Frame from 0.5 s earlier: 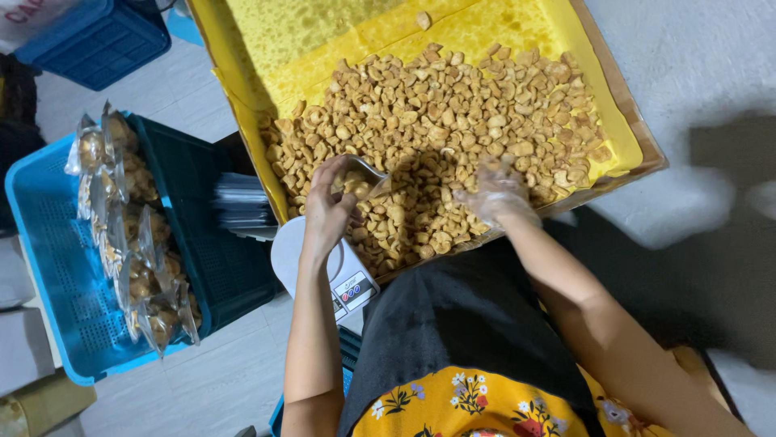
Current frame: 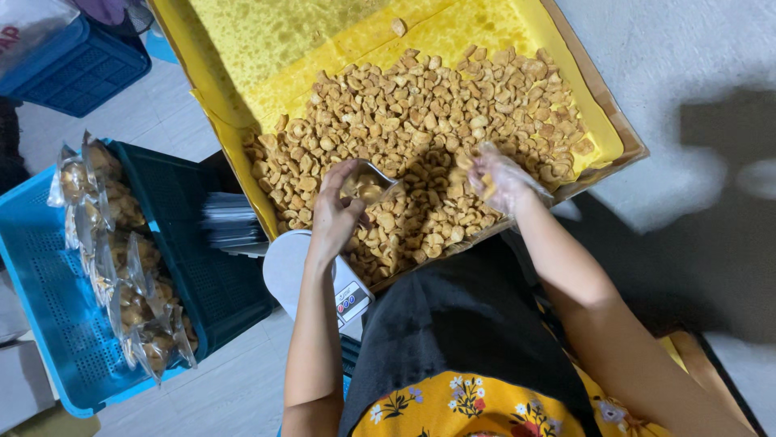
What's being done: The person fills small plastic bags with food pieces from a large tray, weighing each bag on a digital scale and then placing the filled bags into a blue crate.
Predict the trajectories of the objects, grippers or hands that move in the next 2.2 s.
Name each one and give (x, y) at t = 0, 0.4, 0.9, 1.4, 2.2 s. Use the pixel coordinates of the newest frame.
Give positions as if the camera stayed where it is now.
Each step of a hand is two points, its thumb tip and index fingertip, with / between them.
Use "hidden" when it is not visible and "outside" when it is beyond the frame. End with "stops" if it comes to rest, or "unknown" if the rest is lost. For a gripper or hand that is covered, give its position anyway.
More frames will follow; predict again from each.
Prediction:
small clear plastic bag of food pieces: (370, 186) (388, 171) (395, 168) (363, 185) (372, 179)
handful of golden food pieces: (478, 174) (422, 138) hidden hidden hidden
left hand: (359, 203)/(358, 159) (385, 191)/(380, 149) (381, 185)/(381, 149) (355, 208)/(357, 163) (366, 202)/(359, 160)
right hand: (476, 147)/(464, 158) (453, 94)/(419, 101) (427, 90)/(402, 106) (489, 159)/(506, 135) (446, 155)/(443, 141)

